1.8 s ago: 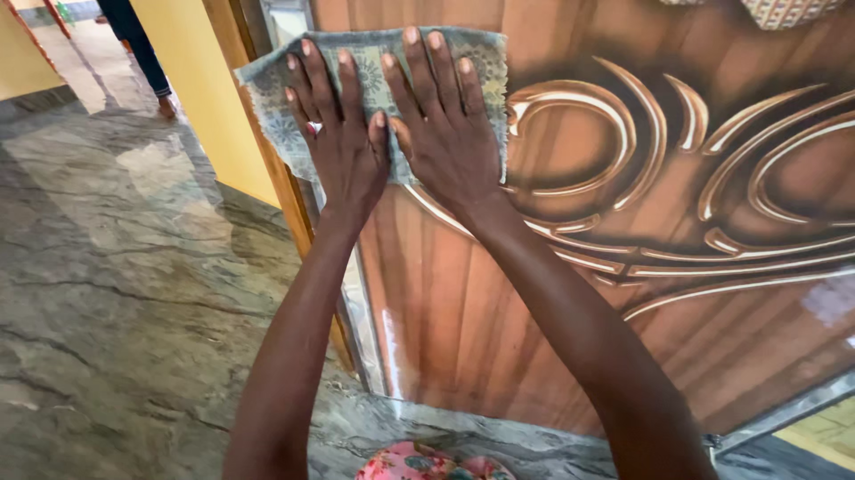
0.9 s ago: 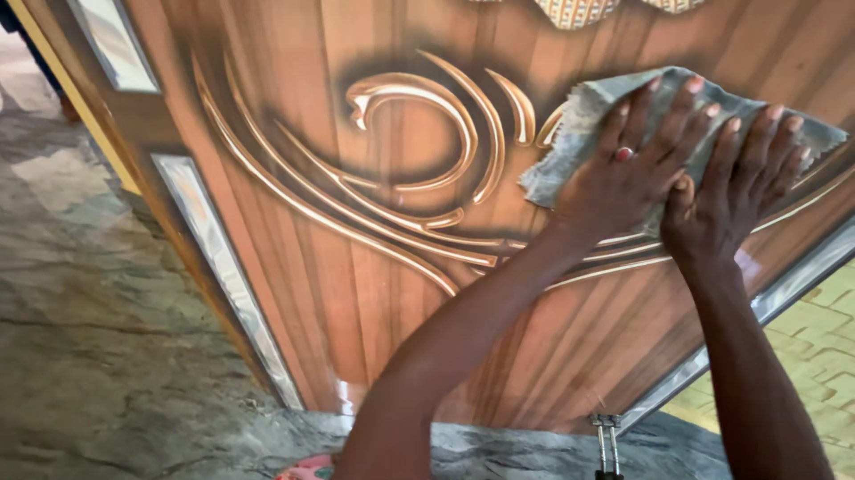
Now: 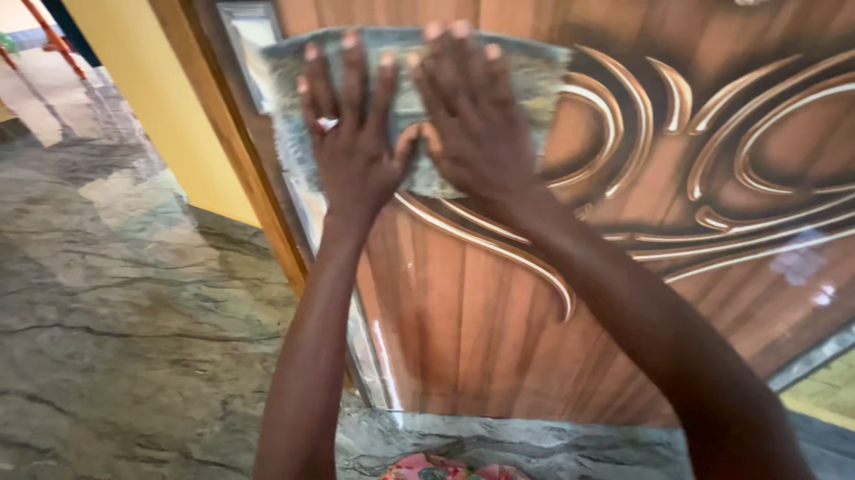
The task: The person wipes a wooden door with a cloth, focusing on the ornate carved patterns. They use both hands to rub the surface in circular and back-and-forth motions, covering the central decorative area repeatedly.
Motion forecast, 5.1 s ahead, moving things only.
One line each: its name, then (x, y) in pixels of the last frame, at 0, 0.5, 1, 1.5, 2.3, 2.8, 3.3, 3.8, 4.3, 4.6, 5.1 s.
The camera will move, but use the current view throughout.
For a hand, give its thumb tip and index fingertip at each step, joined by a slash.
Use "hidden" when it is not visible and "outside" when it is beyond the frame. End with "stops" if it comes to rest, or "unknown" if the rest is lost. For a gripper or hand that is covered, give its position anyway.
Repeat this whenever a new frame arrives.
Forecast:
grey-blue patterned cloth: (412, 109) (400, 185) (627, 189) (808, 177) (368, 109) (432, 113) (777, 118) outside outside (719, 119) (458, 104)
left hand: (419, 120)/(389, 56) (409, 202)/(373, 152) (612, 214)/(614, 152) (801, 197)/(850, 136) (378, 178)/(321, 157) (386, 196)/(372, 158) (746, 172)/(818, 151) outside outside (614, 92)/(640, 39) (440, 118)/(424, 67)
right hand: (426, 130)/(422, 60) (413, 197)/(394, 149) (622, 202)/(627, 151) (811, 203)/(853, 148) (315, 146)/(295, 79) (395, 144)/(387, 78) (706, 123)/(738, 56) outside outside (645, 159)/(669, 95) (445, 134)/(432, 79)

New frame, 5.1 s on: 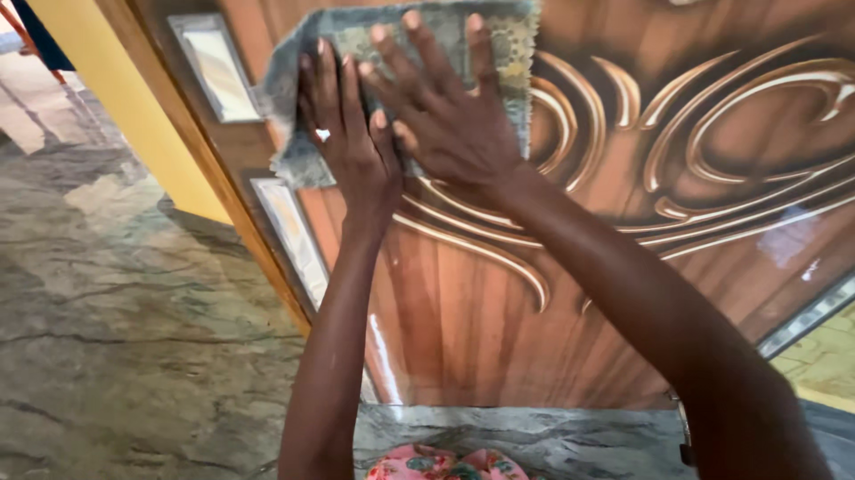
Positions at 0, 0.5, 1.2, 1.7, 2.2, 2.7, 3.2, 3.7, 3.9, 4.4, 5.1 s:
grey-blue patterned cloth: (401, 93) (351, 84) (458, 155) (802, 120) (819, 141) (523, 107) (326, 119) (465, 147) (607, 131) outside outside
left hand: (382, 109)/(361, 57) (320, 71)/(270, 13) (451, 149)/(408, 99) (792, 128)/(811, 56) (814, 156)/(846, 86) (515, 103)/(486, 30) (316, 125)/(253, 66) (477, 158)/(441, 103) (599, 154)/(590, 88) outside outside
right hand: (392, 125)/(370, 69) (350, 116)/(337, 49) (462, 178)/(449, 130) (769, 153)/(792, 95) (788, 164)/(838, 105) (520, 130)/(536, 63) (332, 143)/(307, 83) (478, 169)/(460, 106) (607, 153)/(614, 86) outside outside

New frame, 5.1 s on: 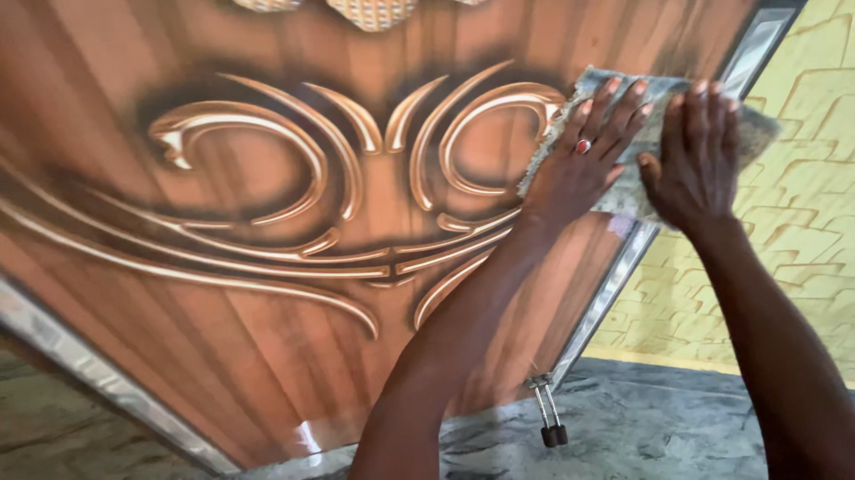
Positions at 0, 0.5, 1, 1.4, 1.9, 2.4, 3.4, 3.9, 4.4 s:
grey-blue patterned cloth: (647, 147) (446, 165) (144, 192) (76, 209) (59, 227) (88, 233) (625, 135) (532, 146) (130, 195)
left hand: (628, 165)/(649, 101) (441, 185)/(426, 125) (143, 216)/(82, 151) (79, 226)/(5, 170) (67, 244)/outside (94, 256)/(17, 199) (606, 162)/(613, 104) (506, 178)/(494, 107) (125, 227)/(25, 152)
right hand: (638, 155)/(674, 101) (452, 184)/(450, 127) (156, 215)/(97, 156) (92, 224)/(11, 173) (73, 254)/(3, 190) (100, 251)/(43, 191) (626, 153)/(654, 89) (520, 175)/(528, 123) (141, 236)/(80, 178)

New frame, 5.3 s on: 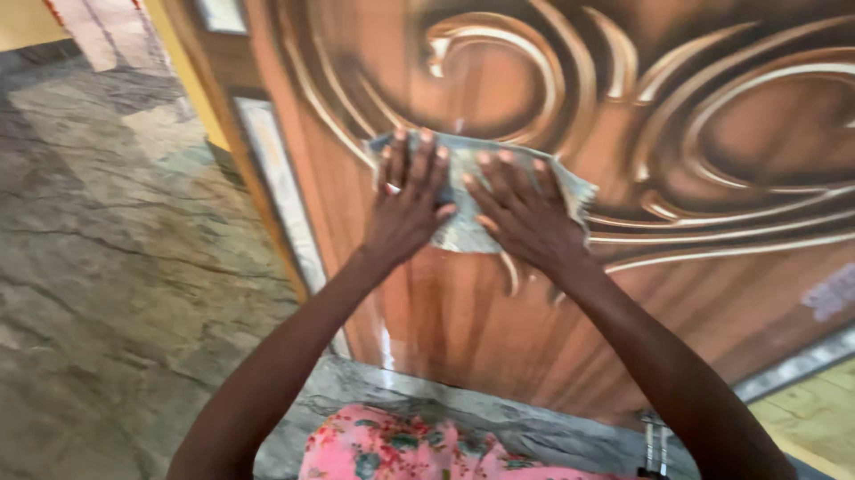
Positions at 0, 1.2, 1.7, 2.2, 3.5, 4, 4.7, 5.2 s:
grey-blue patterned cloth: (478, 192) (641, 159) (366, 73) (313, 116) outside (741, 249) (408, 201) (313, 78)
left hand: (456, 210)/(442, 151) (639, 174)/(647, 94) (371, 81)/outside (312, 126)/(261, 64) outside (722, 256)/(774, 197) (402, 213)/(384, 161) (308, 102)/(251, 17)
right hand: (480, 217)/(468, 176) (625, 189)/(654, 138) (371, 106)/(360, 47) (317, 142)/(302, 72) outside (715, 263)/(745, 220) (406, 220)/(386, 176) (302, 112)/(269, 38)

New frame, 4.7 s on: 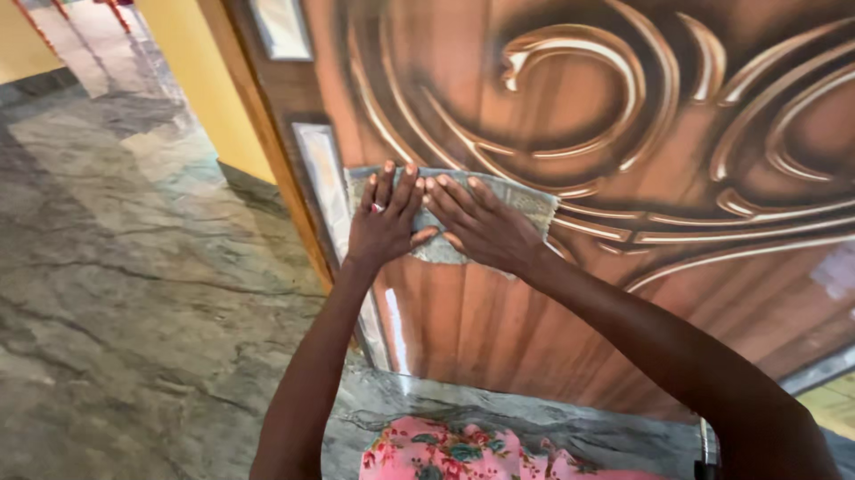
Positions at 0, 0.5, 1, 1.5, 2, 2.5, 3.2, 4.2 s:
grey-blue patterned cloth: (448, 216) (352, 100) (377, 182) (535, 249) (778, 276) outside (533, 122) (486, 122)
left hand: (439, 228)/(418, 177) (345, 124)/(282, 42) (370, 205)/(323, 154) (516, 261)/(497, 219) (750, 286)/(788, 245) (846, 259)/outside (506, 147)/(471, 75) (475, 137)/(442, 80)
right hand: (448, 236)/(428, 194) (342, 136)/(311, 63) (379, 210)/(351, 160) (538, 262)/(522, 230) (762, 291)/(769, 257) outside (502, 137)/(504, 82) (478, 141)/(466, 83)

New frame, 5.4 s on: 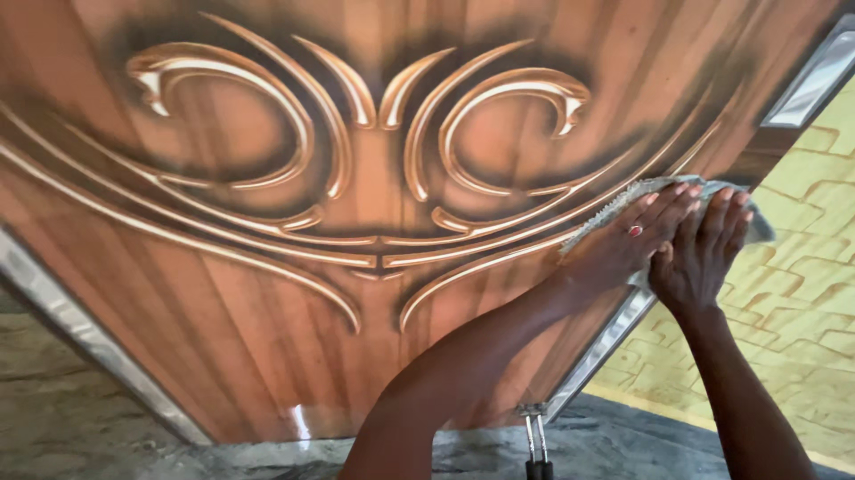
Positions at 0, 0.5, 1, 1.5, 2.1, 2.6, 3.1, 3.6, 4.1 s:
grey-blue patterned cloth: (668, 224) (489, 255) (233, 304) (88, 219) (409, 121) (714, 162) (694, 222) (615, 197) (312, 166)
left hand: (665, 239)/(699, 196) (465, 271)/(470, 225) (225, 325)/(192, 286) (81, 234)/(3, 192) (407, 139)/(372, 64) (686, 175)/(695, 112) (666, 250)/(704, 196) (581, 230)/(610, 161) (291, 211)/(241, 131)
right hand: (664, 237)/(693, 198) (472, 266)/(481, 222) (227, 318)/(187, 285) (86, 226)/(4, 179) (415, 141)/(402, 82) (707, 163)/(734, 91) (703, 210)/(734, 162) (604, 192)/(646, 149) (290, 173)/(243, 129)

